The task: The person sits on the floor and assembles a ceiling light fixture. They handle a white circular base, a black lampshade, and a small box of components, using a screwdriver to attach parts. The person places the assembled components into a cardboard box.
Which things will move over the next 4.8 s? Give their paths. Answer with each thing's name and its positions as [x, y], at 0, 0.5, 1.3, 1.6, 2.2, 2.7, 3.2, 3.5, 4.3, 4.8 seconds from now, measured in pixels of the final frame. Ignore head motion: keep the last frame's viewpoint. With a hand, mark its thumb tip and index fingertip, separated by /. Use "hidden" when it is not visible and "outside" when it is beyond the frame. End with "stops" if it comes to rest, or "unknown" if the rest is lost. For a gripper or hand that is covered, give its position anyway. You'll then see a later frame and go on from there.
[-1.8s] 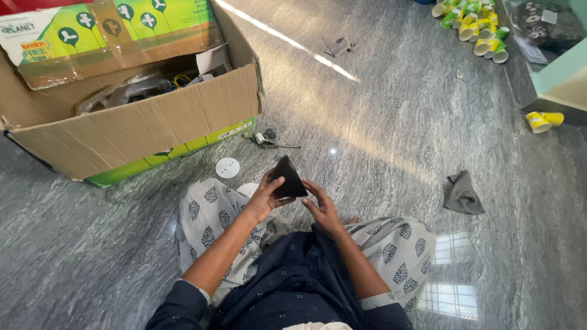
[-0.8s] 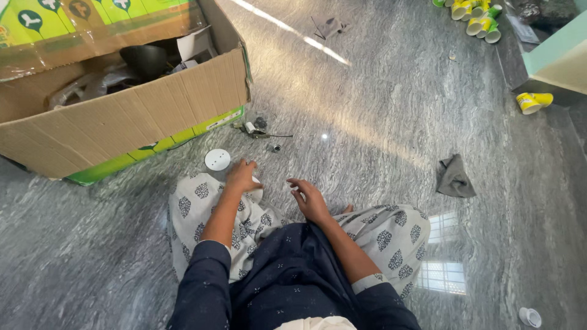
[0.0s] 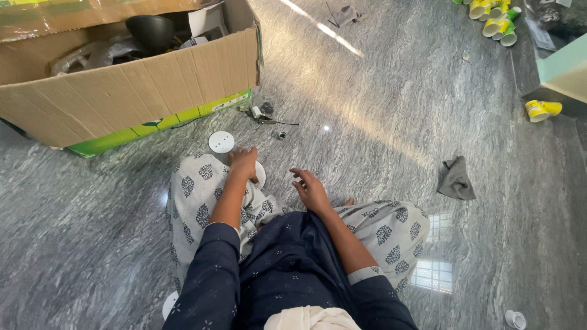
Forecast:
large white round base plate: [254, 175] [285, 149] [291, 149] [291, 147] [289, 148] [287, 166] stops
small metal screw: hidden hidden [311, 169] [310, 168] [325, 171] [317, 169] [313, 170] [306, 172] [297, 170] [299, 171]
small white wall plug: hidden hidden hidden hidden [319, 168] [315, 166] [311, 169] [304, 170] [292, 170] [294, 171]
left hand: [256, 183]/[255, 151] [270, 145]/[267, 141] [274, 158]/[274, 154] [276, 158]/[275, 154] [276, 161]/[274, 157] [280, 171]/[274, 166] [278, 171]/[267, 159] [296, 175]/[290, 171] stops
right hand: [294, 184]/[291, 170] [301, 174]/[303, 164] [312, 168]/[312, 163] [310, 169]/[314, 161] [318, 169]/[319, 166] [313, 170]/[314, 166] [310, 170]/[311, 170] [304, 172]/[308, 168] [297, 175]/[300, 168] [301, 173]/[302, 170]

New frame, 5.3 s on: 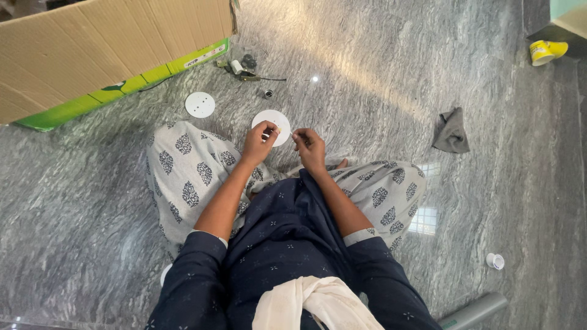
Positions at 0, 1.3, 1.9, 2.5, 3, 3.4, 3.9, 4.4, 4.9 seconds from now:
large white round base plate: [271, 126] [271, 126] [271, 126] [272, 128] [271, 129] [275, 132] [274, 124] [201, 20] hidden
small white wall plug: [277, 130] hidden hidden hidden hidden hidden hidden hidden outside
left hand: [279, 131]/[277, 131] [278, 138]/[275, 139] [271, 142]/[260, 126] [268, 131]/[258, 129] [263, 128]/[256, 127] [262, 123]/[252, 118] [262, 121]/[259, 122] [179, 24]/[178, 26] outside
right hand: [294, 136]/[295, 133] [299, 138]/[298, 132] [281, 165]/[283, 142] [281, 162]/[282, 145] [279, 159]/[282, 142] [279, 159]/[280, 142] [280, 160]/[283, 139] [278, 159]/[280, 140] [276, 151]/[279, 133]

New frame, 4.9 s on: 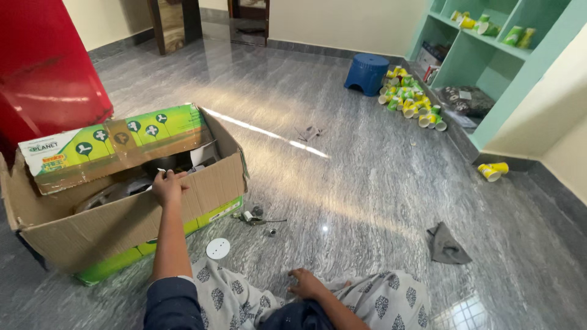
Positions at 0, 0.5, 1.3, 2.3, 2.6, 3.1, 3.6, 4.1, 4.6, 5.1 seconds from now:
small white round plate: [218, 248] [218, 248] [256, 260] [233, 198] [178, 174] hidden hidden hidden hidden hidden
dark metal mounting bracket: [257, 222] [257, 222] [257, 222] [257, 222] [257, 222] [257, 222] [258, 228] [259, 234] [278, 259] [287, 264]
small white wall plug: [161, 170] hidden hidden [215, 194] [150, 161] hidden hidden hidden hidden hidden
left hand: [171, 171]/[175, 173] [241, 231]/[238, 233] [257, 271]/[253, 256] [227, 202]/[219, 202] [179, 167]/[151, 160] [263, 235]/[256, 218] [262, 239]/[260, 227] [262, 240]/[262, 239] [281, 264]/[287, 261] [288, 270]/[292, 262]
right hand: [286, 291]/[286, 273] [285, 291]/[284, 275] [287, 300]/[286, 284] [287, 301]/[287, 285] [288, 303]/[288, 288] [286, 305]/[284, 287] [286, 305]/[284, 287] [284, 297]/[283, 282] [291, 270]/[293, 265] [296, 272]/[297, 269]

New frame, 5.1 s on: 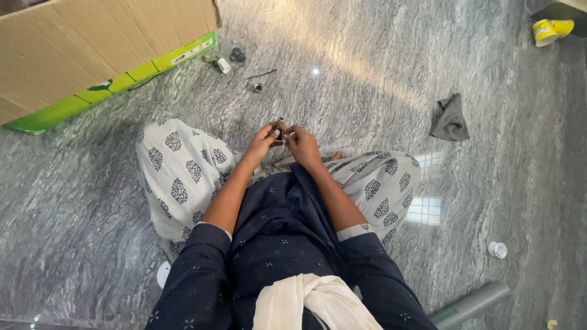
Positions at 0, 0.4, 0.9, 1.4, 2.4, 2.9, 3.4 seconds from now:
left hand: [278, 131]/[283, 123] [282, 136]/[283, 121] [281, 142]/[284, 127] [284, 140]/[284, 125] [283, 144]/[281, 134] [281, 141]/[279, 131] [280, 137]/[277, 128]

